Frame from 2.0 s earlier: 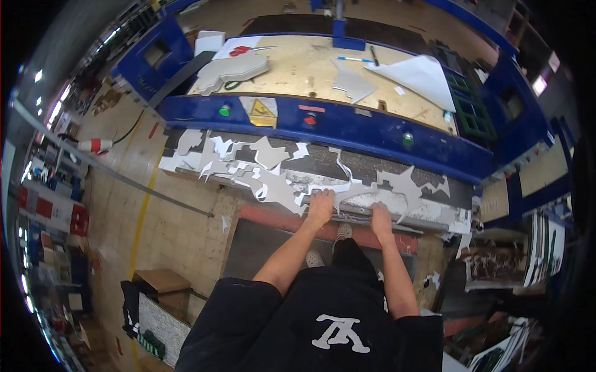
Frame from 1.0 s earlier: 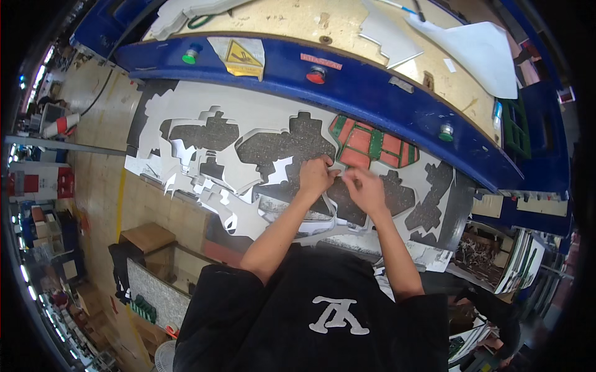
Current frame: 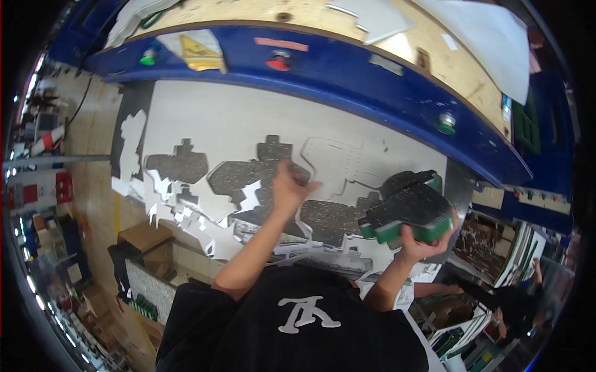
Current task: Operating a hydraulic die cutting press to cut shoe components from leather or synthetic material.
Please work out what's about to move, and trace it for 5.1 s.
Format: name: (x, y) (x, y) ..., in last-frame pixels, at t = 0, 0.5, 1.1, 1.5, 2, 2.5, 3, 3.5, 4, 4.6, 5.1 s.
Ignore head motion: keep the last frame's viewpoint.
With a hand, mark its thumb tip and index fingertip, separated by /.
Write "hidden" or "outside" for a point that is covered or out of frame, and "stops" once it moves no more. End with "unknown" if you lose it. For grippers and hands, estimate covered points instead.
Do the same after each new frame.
green and orange cutting die: (408, 208) (410, 221) (404, 219) stops
grey die-cut shoe piece: (340, 167) (344, 161) (344, 159) (356, 172) (309, 199) (182, 175) (137, 142) (133, 138) (120, 146) (88, 31) outside
small stack of grey die-cut pieces: (131, 144) (131, 144) (131, 144) (131, 144) (131, 144) (131, 144) (131, 144) (134, 139) (126, 147) (72, 41) outside
left hand: (312, 180)/(289, 166) (305, 144)/(305, 148) (301, 142)/(301, 145) (290, 142)/(278, 137) (301, 197)/(299, 193) (173, 188)/(171, 183) (145, 160)/(148, 159) (140, 178)/(119, 161) (126, 184)/(107, 162) unknown
right hand: (402, 223)/(441, 202) (379, 245)/(384, 216) (345, 166)/(339, 171) (360, 194)/(355, 201) (326, 224)/(327, 222) (198, 191)/(202, 188) (146, 147)/(151, 140) (153, 124)/(134, 104) (142, 134)/(131, 117) (83, 68)/outside (87, 47)/(143, 6)

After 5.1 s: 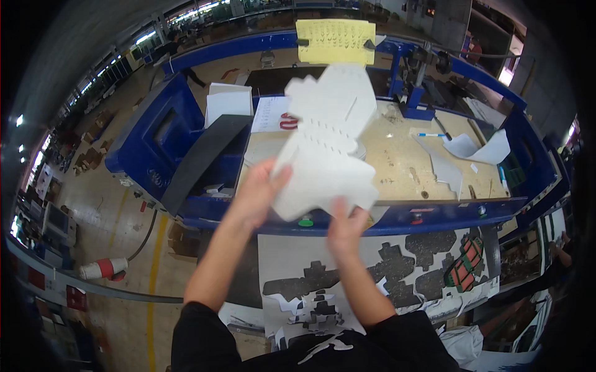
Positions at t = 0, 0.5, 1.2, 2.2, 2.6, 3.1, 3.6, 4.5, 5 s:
green and orange cutting die: (465, 263) (465, 263) (465, 263) (463, 263) (459, 285) (391, 278) (347, 229) (354, 240) (354, 240)
large layered grey sheet with cutouts: (359, 265) (359, 265) (359, 265) (359, 265) (359, 265) (359, 265) (359, 265) (371, 269) (373, 273)
grey die-cut shoe piece: (328, 141) (304, 153) (301, 156) hidden hidden hidden hidden hidden hidden
small stack of grey die-cut pieces: (326, 141) (305, 153) (305, 156) hidden hidden hidden hidden hidden hidden
dark sliding press table: (340, 274) (340, 274) (340, 274) (357, 280) (352, 277) (348, 269) (353, 273) stops
left hand: (288, 166)/(296, 161) (266, 153)/(268, 134) (243, 175)/(271, 129) (341, 343)/(345, 329) (334, 340)/(339, 333) (337, 342)/(342, 335) (329, 284)/(320, 280) (322, 270)/(303, 271) (328, 277)/(315, 282)
right hand: (352, 185)/(365, 168) (346, 151)/(359, 125) (358, 179)/(335, 135) (459, 258)/(478, 254) (453, 296)/(467, 282) (393, 291)/(396, 267) (380, 232)/(382, 218) (426, 249)/(436, 248) (435, 254)/(445, 254)

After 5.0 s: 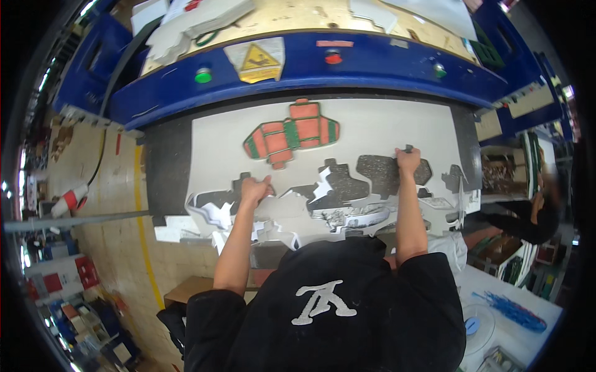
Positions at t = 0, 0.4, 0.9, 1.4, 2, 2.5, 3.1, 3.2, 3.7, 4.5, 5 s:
green and orange cutting die: (292, 134) (292, 134) (292, 134) (292, 134) (292, 134) (316, 121) (419, 126) (422, 127) (428, 124) (412, 133) (403, 130)
large layered grey sheet with cutouts: (331, 167) (320, 169) (331, 170) (332, 164) (339, 171) (318, 172) stops
left hand: (269, 174)/(260, 181) (278, 203)/(267, 202) (270, 197)/(259, 188) (288, 186)/(281, 163) (288, 170)/(265, 143) (311, 150)/(307, 130) (408, 149)/(411, 130) (404, 147)/(409, 122) (410, 145)/(397, 109) (425, 169)/(403, 140) (385, 161)/(388, 119)
right hand: (397, 149)/(411, 151) (367, 189)/(381, 173) (377, 227)/(398, 226) (369, 220)/(365, 226) (386, 241)/(396, 237) (374, 200)/(390, 188) (433, 150)/(449, 139) (439, 153)/(455, 139) (448, 153)/(461, 139) (418, 186)/(422, 176) (392, 164)/(409, 140)

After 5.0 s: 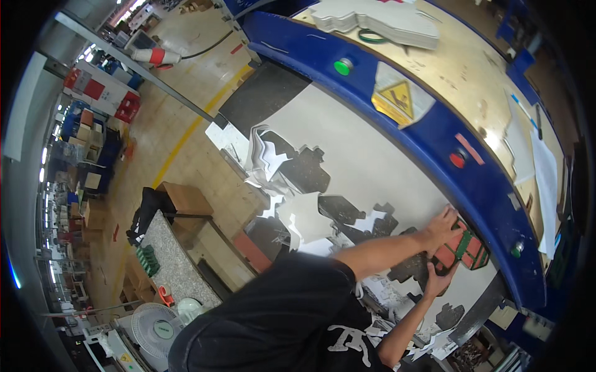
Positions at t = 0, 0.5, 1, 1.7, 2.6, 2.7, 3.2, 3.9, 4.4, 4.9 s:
green and orange cutting die: (461, 246) (350, 135) (332, 123) (336, 119) (324, 121) (322, 124) (310, 132) (317, 129) (330, 129) (328, 128)
left hand: (428, 254)/(461, 225) (309, 146)/(308, 110) (287, 139)/(280, 109) (290, 135)/(289, 112) (283, 140)/(281, 118) (283, 142)/(281, 120) (272, 145)/(273, 125) (292, 165)/(293, 120) (286, 145)/(287, 116) (284, 143)/(284, 117)
right hand: (429, 262)/(458, 258) (317, 164)/(359, 142) (308, 154)/(335, 133) (323, 155)/(341, 134) (315, 158)/(334, 135) (313, 159)/(333, 137) (304, 167)/(323, 147) (314, 157)/(349, 133) (351, 140)/(358, 129) (354, 139)/(358, 132)

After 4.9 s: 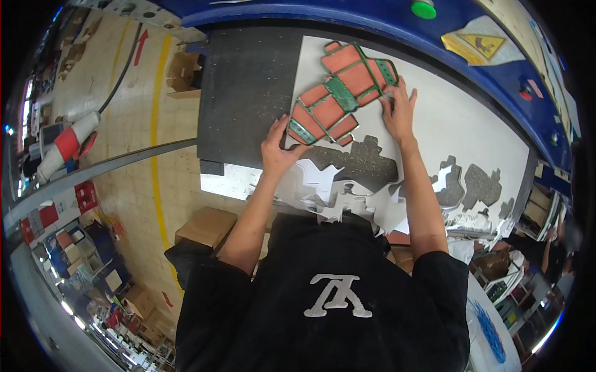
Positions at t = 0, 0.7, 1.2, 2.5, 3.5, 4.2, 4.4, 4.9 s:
green and orange cutting die: (341, 94) (341, 106) (348, 99) (345, 91) (346, 95) (343, 104) (338, 110) (324, 135)
left hand: (311, 145)/(291, 115) (302, 150)/(288, 126) (309, 145)/(293, 122) (310, 147)/(292, 122) (308, 145)/(286, 121) (299, 149)/(290, 133) (293, 153)/(286, 137) (282, 163)/(276, 149)
right hand: (383, 97)/(386, 88) (384, 112)/(386, 103) (391, 107)/(393, 97) (383, 95)/(389, 83) (349, 148)/(358, 130) (348, 157)/(353, 141) (344, 160)/(347, 146) (336, 171)/(338, 158)

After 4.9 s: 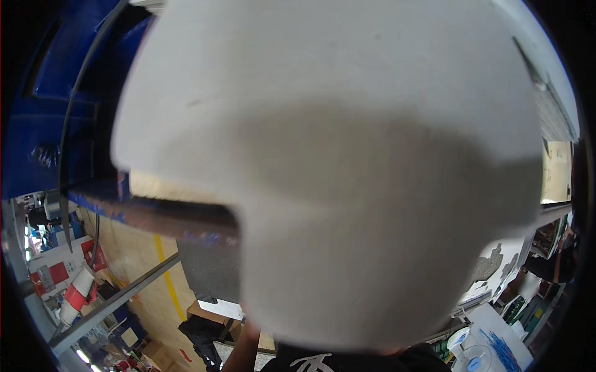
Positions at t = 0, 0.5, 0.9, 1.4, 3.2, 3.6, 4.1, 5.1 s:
green and orange cutting die: (302, 265) (291, 287) (297, 287) (309, 264) (317, 198) (318, 197) (305, 208) (276, 196)
left hand: (266, 291)/(258, 280) (267, 291)/(259, 281) (271, 289)/(265, 279) (280, 281)/(273, 269) (284, 254)/(258, 235) (281, 256)/(264, 240) (265, 263)/(251, 249) (249, 262)/(231, 244)
right hand: (319, 294)/(318, 286) (321, 293)/(318, 284) (332, 292)/(328, 284) (341, 281)/(339, 271) (332, 245)/(340, 228) (331, 251)/(336, 234) (324, 263)/(324, 250) (317, 254)/(315, 243)

